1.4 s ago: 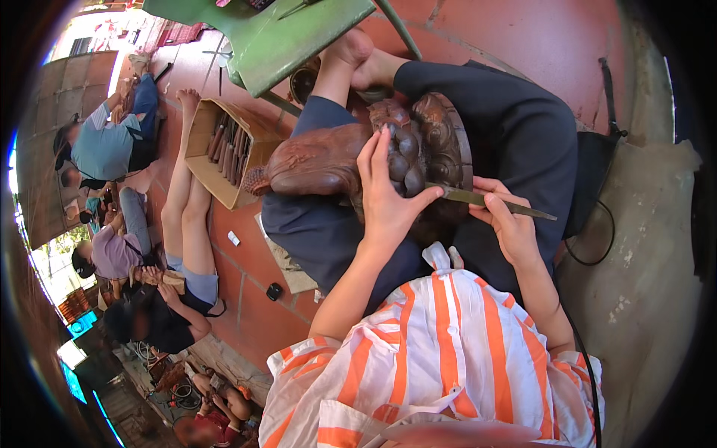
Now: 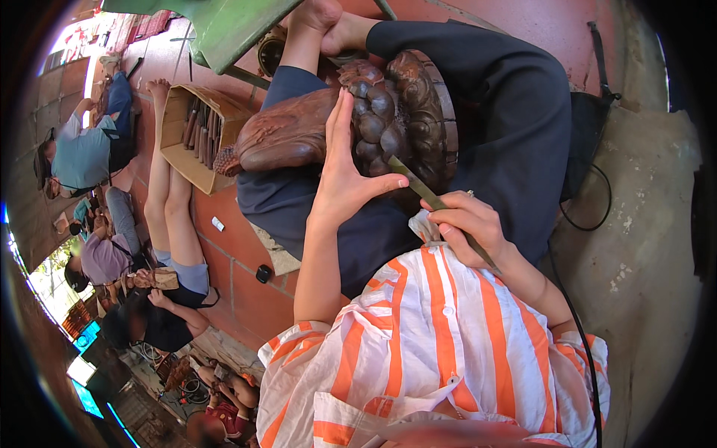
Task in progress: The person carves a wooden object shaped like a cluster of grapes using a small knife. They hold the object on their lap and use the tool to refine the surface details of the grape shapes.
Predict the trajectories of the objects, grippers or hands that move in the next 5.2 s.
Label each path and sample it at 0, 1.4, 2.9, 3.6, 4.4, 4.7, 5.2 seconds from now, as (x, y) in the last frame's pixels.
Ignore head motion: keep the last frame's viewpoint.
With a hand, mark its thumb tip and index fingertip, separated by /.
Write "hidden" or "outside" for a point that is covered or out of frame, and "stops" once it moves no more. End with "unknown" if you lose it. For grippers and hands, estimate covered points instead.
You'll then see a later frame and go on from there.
left hand: (406, 180)/(347, 92) (411, 177)/(349, 92) (411, 178)/(350, 93) (412, 176)/(351, 93) (408, 174)/(354, 93) (408, 178)/(365, 96) (416, 169)/(368, 96)

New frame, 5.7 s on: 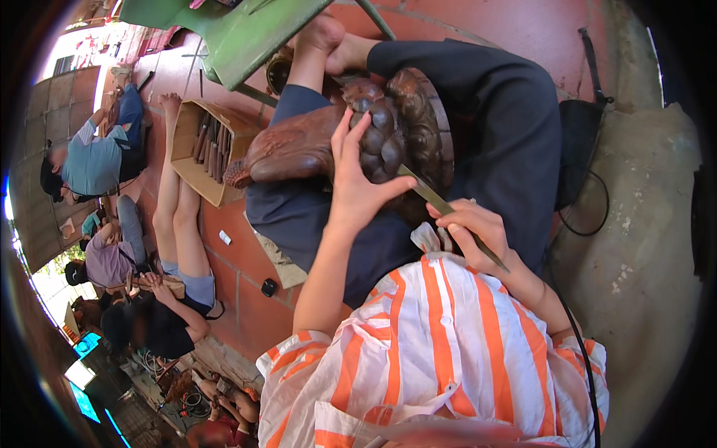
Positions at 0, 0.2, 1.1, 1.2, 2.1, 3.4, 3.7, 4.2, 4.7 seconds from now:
flat metal carving blade: (453, 216) (443, 213) (442, 223) (444, 223) (435, 218) (468, 209) (472, 201) (472, 196) (470, 191)
left hand: (413, 178)/(369, 112) (407, 180)/(369, 113) (410, 184)/(371, 112) (413, 184)/(373, 113) (408, 182)/(369, 113) (406, 169)/(369, 114) (392, 183)/(378, 121) (416, 188)/(400, 137) (423, 188)/(402, 146)
right hand: (453, 224)/(443, 218) (442, 223)/(432, 217) (439, 231)/(431, 223) (440, 232)/(432, 223) (433, 227)/(422, 219) (475, 210)/(458, 194) (465, 205)/(465, 192) (434, 193)/(432, 182) (437, 191)/(434, 179)

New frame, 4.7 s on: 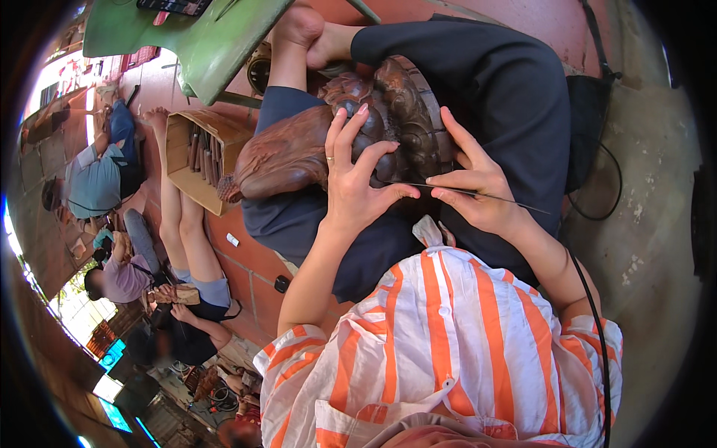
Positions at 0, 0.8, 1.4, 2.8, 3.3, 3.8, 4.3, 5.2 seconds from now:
flat metal carving blade: (470, 194) (475, 190) (488, 180) (481, 167) (488, 171) (471, 177) (479, 183) (464, 195)
left hand: (421, 191)/(394, 148) (417, 185)/(391, 151) (416, 175)/(394, 139) (416, 160)/(393, 129) (415, 163)/(376, 107) (406, 169)/(373, 112) (392, 183)/(384, 121) (415, 191)/(393, 145)
right hand: (435, 195)/(431, 183) (441, 185)/(435, 177) (451, 178)/(445, 169) (453, 169)/(447, 165) (454, 169)/(446, 161) (445, 178)/(439, 169) (451, 183)/(443, 173) (437, 194)/(433, 182)

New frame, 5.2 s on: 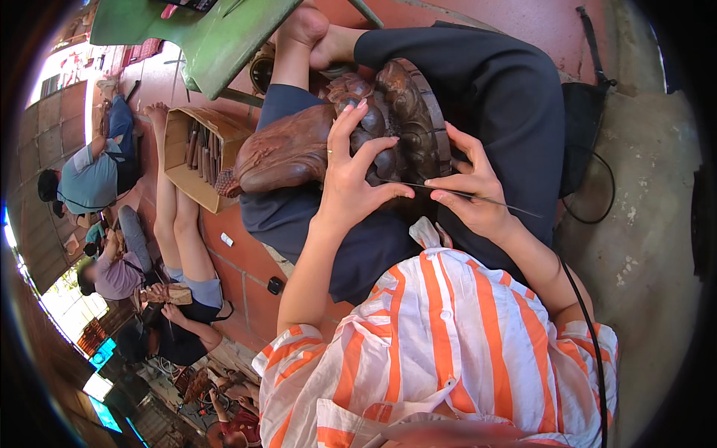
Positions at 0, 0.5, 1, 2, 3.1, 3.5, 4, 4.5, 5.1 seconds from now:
flat metal carving blade: (462, 194) (471, 189) (474, 190) (479, 182) (469, 188) (466, 188) (466, 184) (475, 166) (487, 149)
left hand: (413, 189)/(393, 144) (415, 182)/(392, 143) (416, 179)/(393, 140) (415, 169)/(388, 134) (417, 176)/(388, 144) (412, 181)/(387, 143) (412, 174)/(382, 142) (400, 155)/(376, 133) (280, 166)/(241, 154)
right hand: (435, 193)/(430, 181) (440, 188)/(436, 177) (442, 187)/(438, 175) (444, 176)/(439, 166) (438, 193)/(434, 177) (438, 191)/(433, 175) (437, 189)/(433, 175) (449, 164)/(444, 154) (482, 131)/(452, 133)

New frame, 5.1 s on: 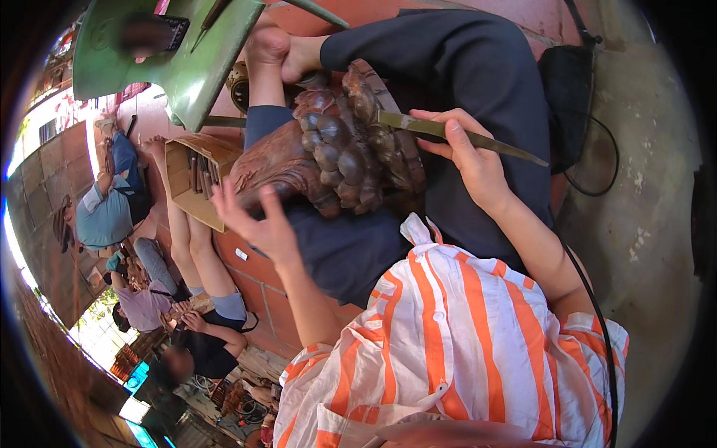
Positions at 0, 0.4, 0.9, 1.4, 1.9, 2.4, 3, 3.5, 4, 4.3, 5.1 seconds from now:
dark carved wooden statue: (328, 151) (322, 154) (319, 152) (311, 143) (302, 145) (303, 141) (305, 141) (304, 141) (305, 139) stops
flat metal carving blade: (462, 137) (451, 131) (442, 138) (431, 154) (432, 176) (429, 180) (432, 171) (436, 152) (433, 138) (454, 133) (445, 200)
left hand: (266, 184)/(229, 179) (220, 192)/(220, 188) (215, 183)/(222, 180) (205, 151)/(210, 150) (330, 194)/(259, 142) (376, 176)/(304, 133) (376, 172)/(322, 131) (374, 152)/(321, 129) (356, 156)/(314, 133) (345, 193)/(308, 155) (357, 177)/(341, 136)
right hand: (451, 119)/(424, 125) (446, 112)/(417, 122) (448, 120)/(419, 135) (436, 137)/(408, 150) (402, 175)/(395, 166) (391, 179)/(386, 171) (394, 171)/(389, 164) (397, 154)/(392, 150) (411, 129)/(401, 131) (430, 123)/(420, 129) (399, 193)/(395, 186)

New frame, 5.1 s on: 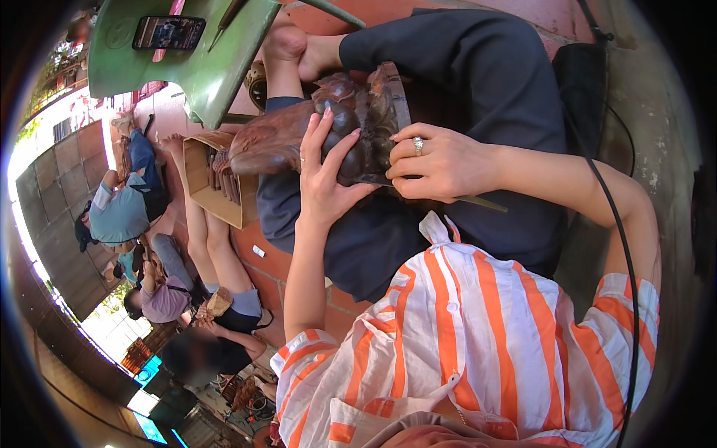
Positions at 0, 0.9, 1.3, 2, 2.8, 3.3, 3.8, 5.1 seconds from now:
flat metal carving blade: (462, 198) (472, 194) (469, 195) (441, 169) (434, 173) (435, 176) (433, 172) (445, 180)
right hand: (415, 190)/(412, 183) (423, 184)/(418, 177) (415, 184)/(409, 178) (427, 167)/(420, 163) (422, 175)/(414, 169) (415, 179)/(411, 171) (419, 172)/(411, 166) (410, 183)/(400, 174)

